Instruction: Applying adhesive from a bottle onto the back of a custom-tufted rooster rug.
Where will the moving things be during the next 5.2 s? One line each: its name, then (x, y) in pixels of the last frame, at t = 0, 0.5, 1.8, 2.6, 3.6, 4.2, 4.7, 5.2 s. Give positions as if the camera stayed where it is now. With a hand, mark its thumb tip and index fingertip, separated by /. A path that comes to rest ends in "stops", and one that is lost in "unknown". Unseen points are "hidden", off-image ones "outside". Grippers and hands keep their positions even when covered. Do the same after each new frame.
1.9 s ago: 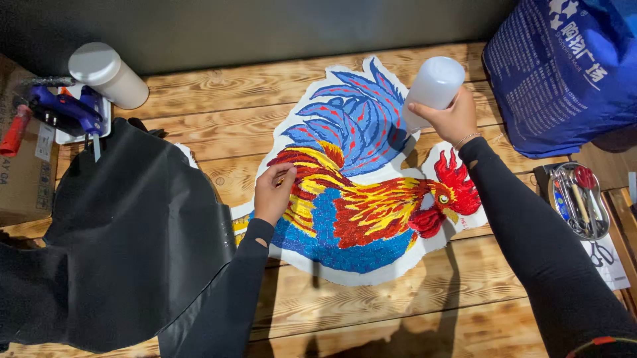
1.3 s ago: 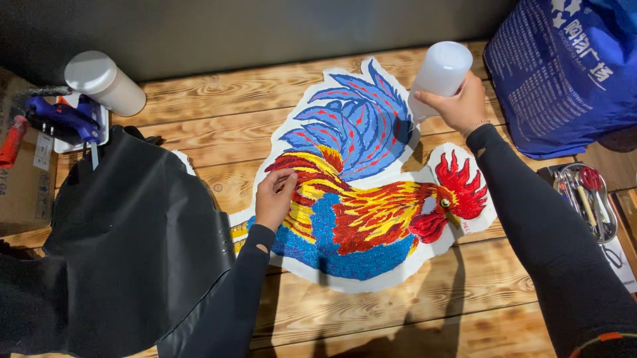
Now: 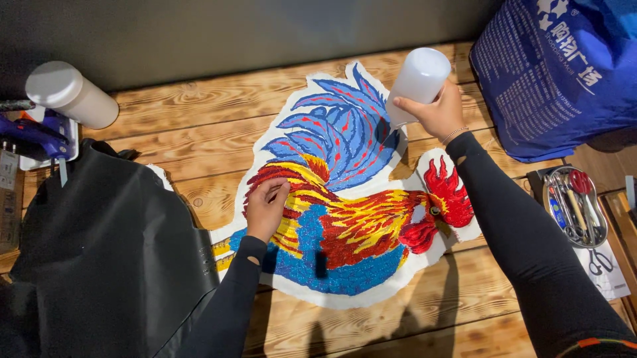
translucent white plastic squeeze bottle: (416, 86) (401, 101) (339, 92) (311, 79) (299, 73) (295, 63) (275, 61) (301, 55)
left hand: (287, 186)/(286, 180) (288, 185)/(288, 180) (262, 169)/(262, 166) (259, 161)/(247, 152) (239, 163)/(241, 163) stops
right hand: (397, 102)/(407, 87) (385, 119)/(392, 102) (323, 111)/(332, 93) (296, 97)/(305, 80) (284, 90)/(292, 76) (281, 80)/(291, 65) (261, 77)/(271, 63) (286, 70)/(296, 54)

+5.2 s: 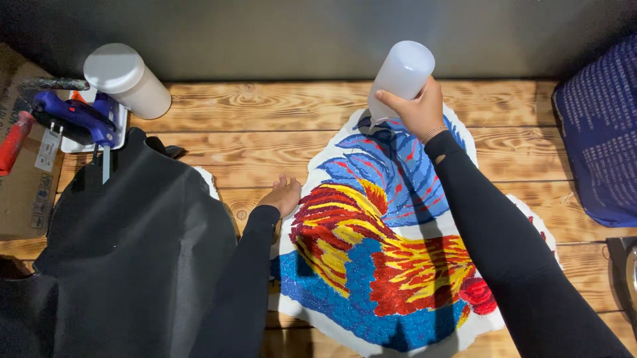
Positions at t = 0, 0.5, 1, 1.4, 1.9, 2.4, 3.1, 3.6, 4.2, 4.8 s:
translucent white plastic squeeze bottle: (399, 81) (432, 83) (428, 75) (447, 79) (431, 72) (400, 67) (397, 60) (423, 59) (457, 72) (456, 62)
left hand: (295, 183)/(291, 177) (296, 184)/(293, 178) (295, 185)/(292, 178) (295, 183)/(291, 177) (295, 182)/(292, 177) (295, 182)/(292, 176) (294, 182)/(291, 176) (294, 182)/(290, 177) (296, 178)/(282, 186) (296, 178)/(289, 197)
right hand: (380, 95)/(392, 78) (412, 96)/(424, 81) (407, 88)/(420, 73) (426, 92)/(441, 78) (410, 84)/(426, 68) (380, 80)/(393, 64) (377, 73)/(391, 59) (403, 69)/(420, 55) (437, 83)/(453, 69) (436, 72)/(451, 58)

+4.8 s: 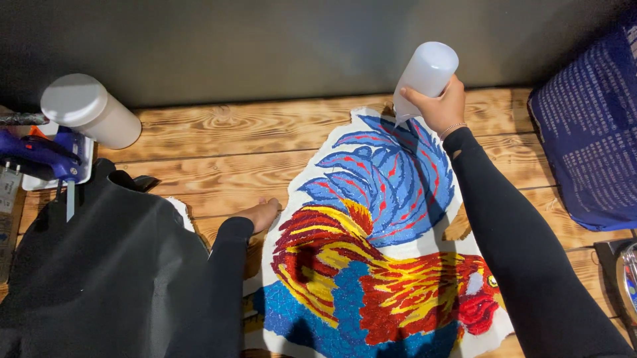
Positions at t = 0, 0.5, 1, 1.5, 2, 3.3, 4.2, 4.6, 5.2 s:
translucent white plastic squeeze bottle: (424, 80) (401, 74) (386, 63) (396, 65) (421, 70) (458, 68) (462, 66) (487, 85) (494, 103)
left hand: (275, 199)/(270, 218) (275, 200)/(262, 200) (275, 202)/(260, 200) (275, 202)/(262, 200) (278, 202)/(262, 199) (358, 149)/(359, 142) (360, 165)/(363, 154) (372, 176)/(376, 165) (377, 185)/(383, 177)
right hand: (405, 90)/(419, 76) (384, 84)/(400, 70) (368, 73)/(383, 61) (378, 75)/(392, 62) (403, 79)/(417, 66) (439, 77)/(454, 65) (443, 73)/(458, 64) (468, 93)/(478, 83) (474, 113)/(483, 102)

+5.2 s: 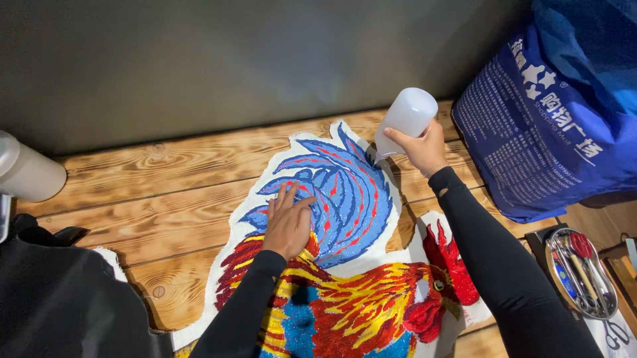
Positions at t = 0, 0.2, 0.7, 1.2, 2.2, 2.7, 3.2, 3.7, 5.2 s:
translucent white plastic squeeze bottle: (404, 121) (393, 114) (374, 117) (367, 126) (337, 125) (350, 123) (357, 126) (351, 135) (398, 160)
left hand: (305, 210)/(314, 200) (300, 211)/(309, 201) (295, 210)/(293, 195) (362, 159)/(356, 115) (350, 149)/(338, 121) (362, 148)/(350, 118) (369, 152)/(355, 121) (367, 164)/(352, 131) (414, 190)/(396, 158)
right hand: (388, 132)/(396, 121) (376, 125)/(385, 113) (358, 131)/(366, 118) (353, 153)/(358, 125) (405, 214)/(411, 177) (408, 225)/(410, 180) (403, 225)/(407, 181) stops

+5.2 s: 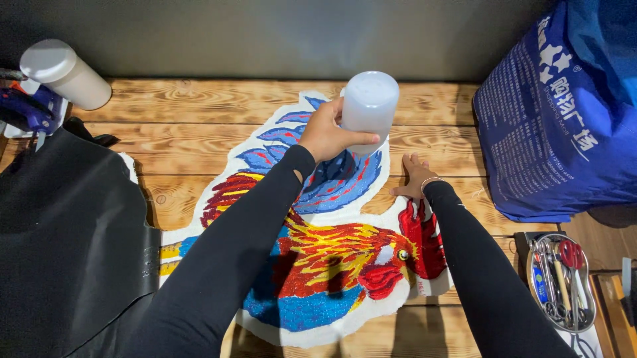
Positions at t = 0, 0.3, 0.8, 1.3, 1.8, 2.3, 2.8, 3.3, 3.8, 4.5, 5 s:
translucent white plastic squeeze bottle: (368, 110) (375, 106) (391, 85) (365, 86) (378, 76) (373, 65) (373, 46) (383, 60) (396, 70) (402, 53) (393, 87)
left hand: (376, 140)/(369, 110) (383, 137)/(376, 108) (398, 115)/(391, 83) (373, 114)/(368, 85) (386, 104)/(380, 74) (380, 94)/(373, 65) (381, 74)/(371, 47) (390, 87)/(380, 59) (403, 97)/(395, 68) (411, 81)/(400, 53) (402, 113)/(393, 86)

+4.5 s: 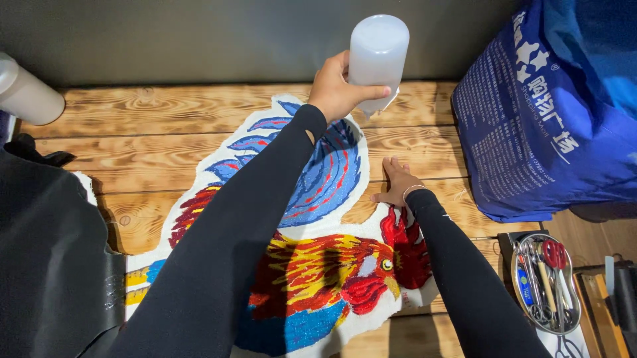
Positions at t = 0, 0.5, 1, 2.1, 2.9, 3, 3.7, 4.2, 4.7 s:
translucent white plastic squeeze bottle: (376, 62) (369, 99) (363, 92) (328, 42) (299, 31) (292, 30) (293, 37) (273, 42) (241, 46)
left hand: (387, 93)/(375, 61) (379, 129)/(368, 97) (374, 123)/(363, 90) (340, 70)/(324, 43) (311, 58)/(295, 32) (305, 56)/(290, 31) (306, 65)/(293, 35) (288, 69)/(273, 41) (258, 73)/(242, 47)

